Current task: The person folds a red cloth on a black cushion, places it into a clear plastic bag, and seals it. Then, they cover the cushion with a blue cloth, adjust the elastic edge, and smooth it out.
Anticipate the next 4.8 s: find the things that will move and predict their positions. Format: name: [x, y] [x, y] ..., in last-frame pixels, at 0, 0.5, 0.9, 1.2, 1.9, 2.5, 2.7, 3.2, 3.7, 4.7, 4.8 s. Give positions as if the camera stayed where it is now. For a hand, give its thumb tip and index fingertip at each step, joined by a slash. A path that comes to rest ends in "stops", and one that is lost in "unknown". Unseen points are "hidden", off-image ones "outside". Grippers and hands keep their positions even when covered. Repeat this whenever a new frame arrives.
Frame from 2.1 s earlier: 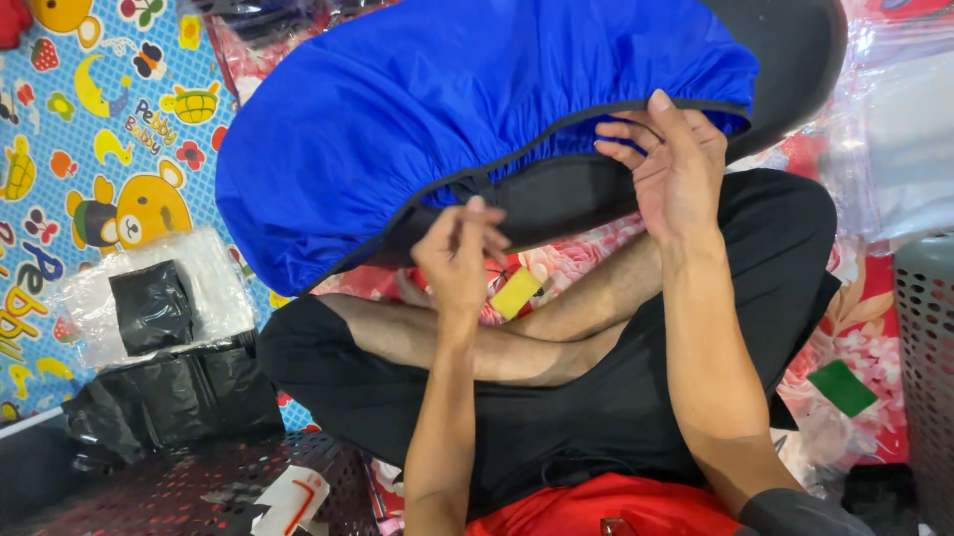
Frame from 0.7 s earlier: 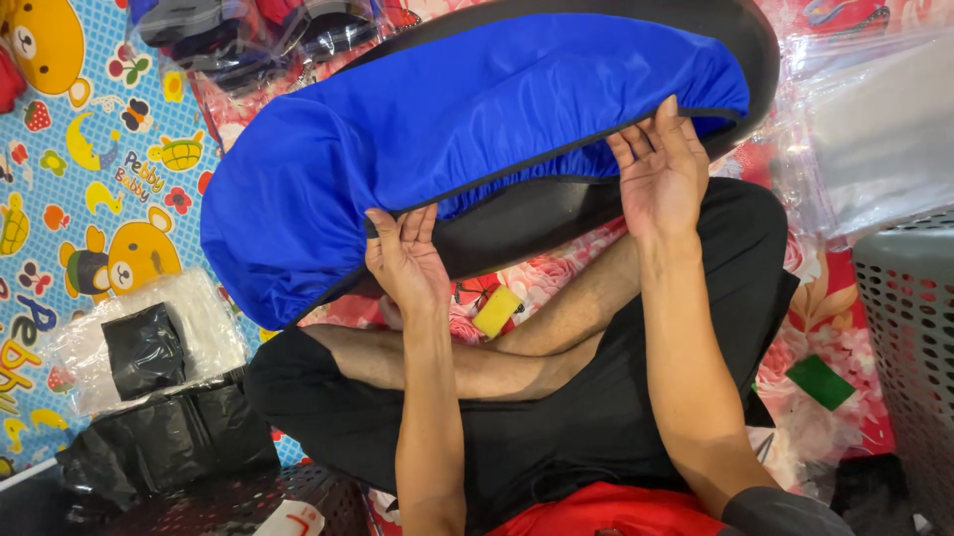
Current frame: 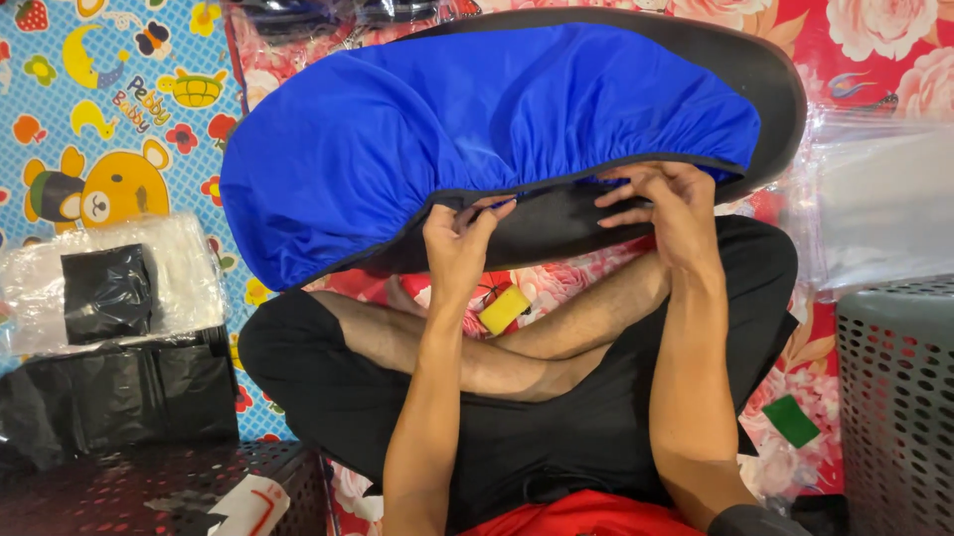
blue elastic-edged seat cover: [470, 127] [489, 125] [507, 125] [490, 131] [476, 140] [476, 136] [450, 145] [449, 144] [489, 172] [475, 187] [477, 188]
left hand: [497, 207]/[492, 194] [514, 204]/[525, 257] [475, 194]/[470, 207] [497, 198]/[498, 191] [443, 181]/[444, 209] [423, 176]/[422, 169] [356, 184]/[353, 173] [522, 193]/[526, 181] [400, 196]/[393, 195] [416, 193]/[429, 192] [397, 187]/[413, 186]
right hand: [634, 176]/[625, 176] [625, 182]/[626, 166] [638, 166]/[636, 165] [642, 162]/[636, 162] [673, 161]/[664, 181] [681, 161]/[682, 150] [663, 160]/[680, 161] [649, 172]/[668, 183] [686, 152]/[704, 173] [681, 168]/[667, 184] [680, 166]/[663, 185]

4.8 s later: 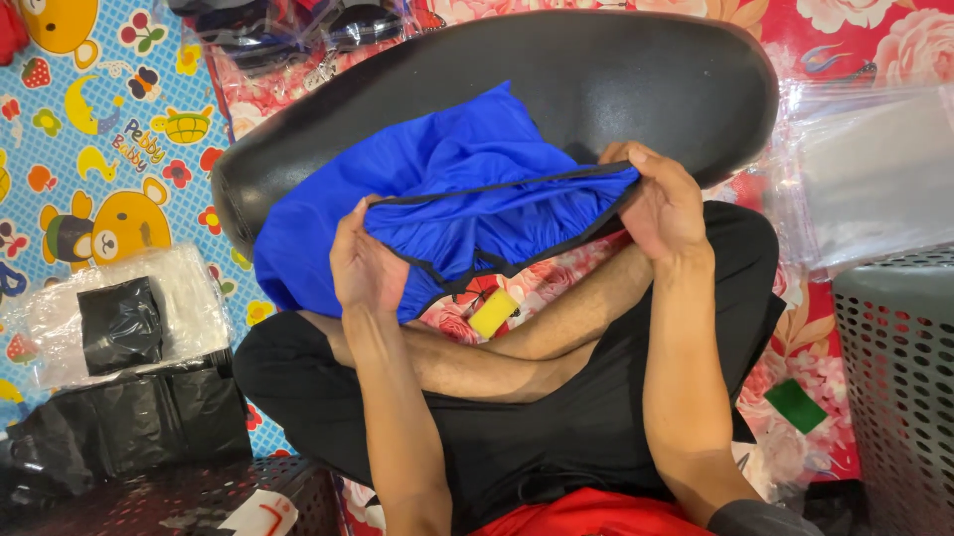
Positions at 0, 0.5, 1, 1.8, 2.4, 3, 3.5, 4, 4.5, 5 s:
blue elastic-edged seat cover: [440, 197] [439, 196] [436, 196] [401, 190] [400, 180] [477, 201] [468, 204] stops
left hand: [363, 202]/[379, 200] [353, 198]/[367, 197] [420, 214]/[416, 204] [495, 217]/[480, 192] [306, 248]/[292, 243] [407, 250]/[392, 235] [327, 210]/[341, 232] [308, 206]/[316, 228] [319, 203]/[331, 223] [343, 222]/[335, 219]
right hand: [637, 157]/[623, 177] [643, 143]/[638, 158] [608, 161]/[612, 151] [532, 205]/[533, 201] [529, 190]/[533, 184] [556, 194]/[563, 177] [556, 208]/[553, 205] [598, 164]/[601, 174] [599, 165]/[598, 171] [553, 190]/[551, 185]

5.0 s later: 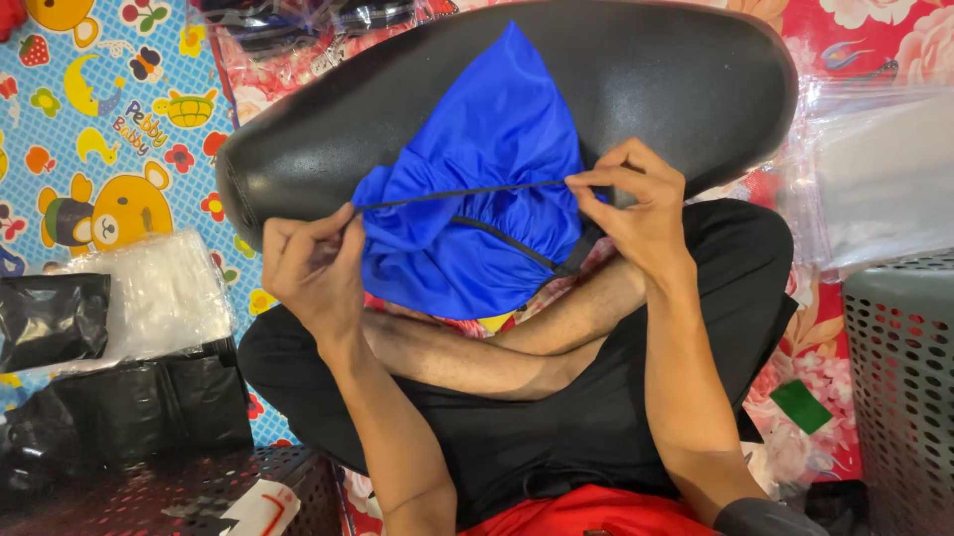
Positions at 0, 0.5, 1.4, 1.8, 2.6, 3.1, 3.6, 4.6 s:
blue elastic-edged seat cover: [480, 191] [473, 182] [445, 160] [447, 163] [452, 163] [443, 164] [442, 153] [437, 196]
left hand: [353, 209]/[346, 206] [353, 197]/[334, 199] [463, 195]/[472, 230] [472, 200]/[472, 221] [491, 211]/[480, 185] [438, 207]/[436, 197] [459, 202]/[461, 193] [377, 203]/[373, 199]
right hand: [570, 182]/[568, 176] [556, 184]/[576, 188] [521, 200]/[514, 198] [496, 232]/[497, 206] [524, 203]/[516, 223] [530, 211]/[531, 186] [525, 201]/[526, 198] [615, 156]/[610, 170]

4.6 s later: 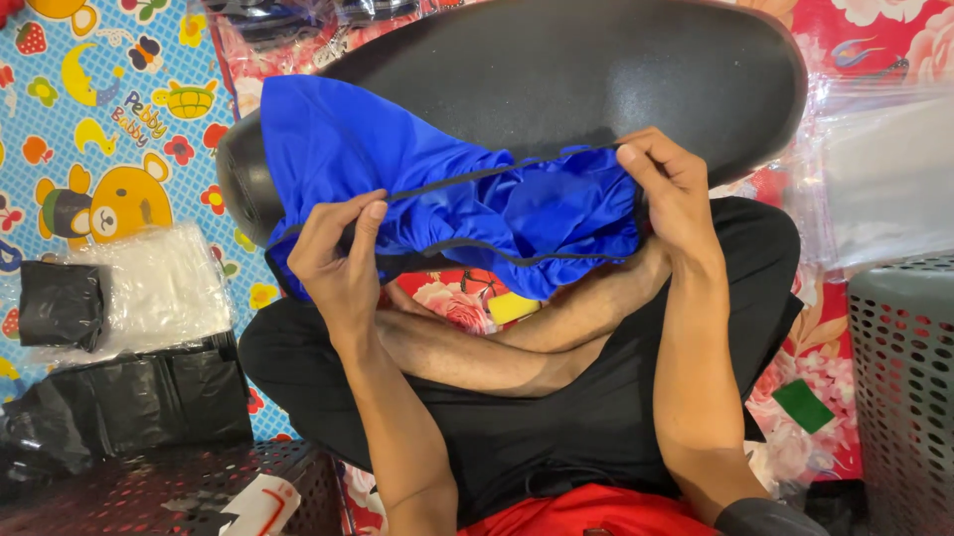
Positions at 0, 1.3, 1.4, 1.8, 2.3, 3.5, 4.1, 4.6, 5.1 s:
blue elastic-edged seat cover: [440, 191] [455, 203] [455, 203] [451, 203] [452, 224] [452, 208] [440, 200] [450, 152] [455, 161]
left hand: [380, 197]/[375, 193] [387, 198]/[392, 203] [407, 204]/[409, 198] [396, 210]/[398, 205] [355, 249]/[351, 263] [439, 235]/[395, 194] [358, 223]/[347, 223] [356, 215]/[346, 213] [367, 198]/[373, 191]
right hand: [621, 151]/[615, 166] [635, 153]/[631, 162] [606, 171]/[606, 163] [607, 175]/[608, 175] [676, 189]/[669, 219] [578, 165]/[593, 166] [554, 194]/[577, 207] [605, 158]/[623, 151] [629, 142]/[630, 135]

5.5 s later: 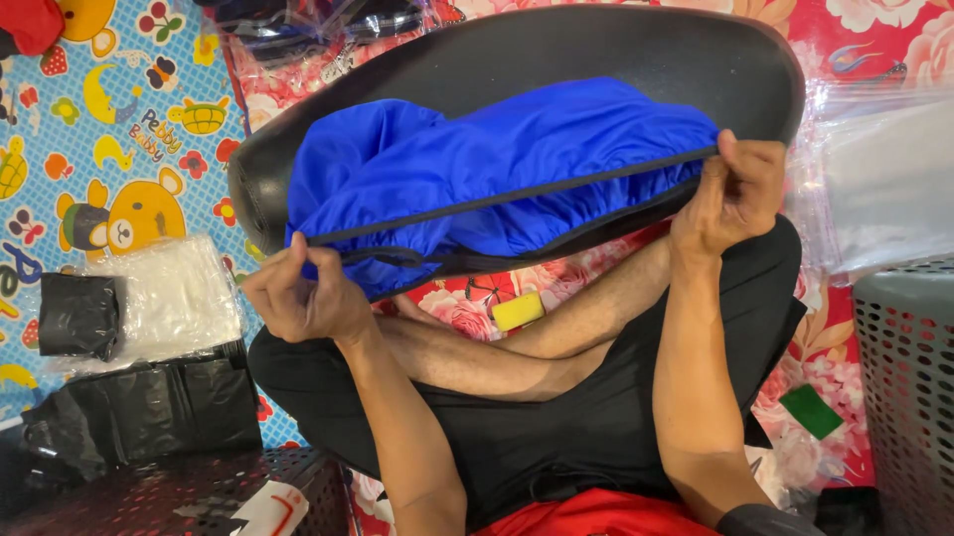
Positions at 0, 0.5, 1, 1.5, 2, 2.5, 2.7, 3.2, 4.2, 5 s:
blue elastic-edged seat cover: [484, 179] [491, 184] [465, 186] [480, 195] [464, 189] [478, 175] [466, 176] [541, 177] [537, 193] [539, 175]
left hand: [301, 239]/[299, 240] [306, 238]/[303, 239] [398, 219]/[408, 217] [333, 212]/[343, 224] [424, 237]/[417, 228] [377, 221]/[344, 226] [467, 222]/[441, 220] [511, 291]/[491, 306] [191, 288]/[194, 304] [192, 223]/[193, 201]
right hand: [721, 144]/[720, 136] [725, 145]/[728, 141] [635, 160]/[631, 176] [683, 139]/[691, 166] [619, 184]/[625, 177] [656, 157]/[662, 161] [645, 162]/[674, 166] [618, 210]/[633, 193] [942, 151]/[918, 106] [922, 83]/[922, 32]

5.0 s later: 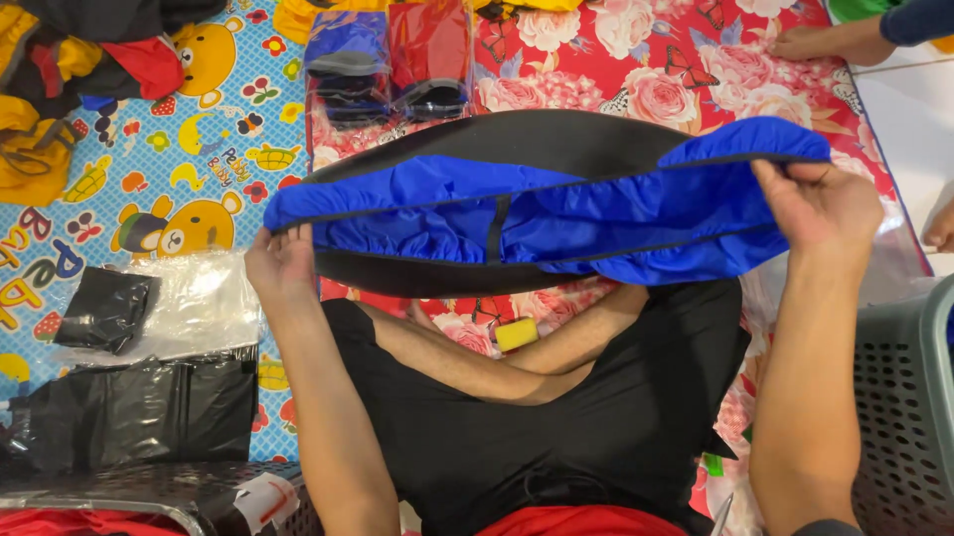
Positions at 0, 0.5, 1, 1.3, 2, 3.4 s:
blue elastic-edged seat cover: [552, 205] [553, 91] [511, 192] stops
left hand: [265, 222]/[268, 207] [262, 166]/[284, 156] [294, 189]/[305, 196] [282, 205]/[282, 204] [287, 201]/[289, 195] [310, 187]/[314, 176]
right hand: [798, 162]/[794, 136] [782, 129]/[792, 116] [758, 172]/[759, 165] [733, 174]/[738, 170] [750, 180]/[749, 184] unknown

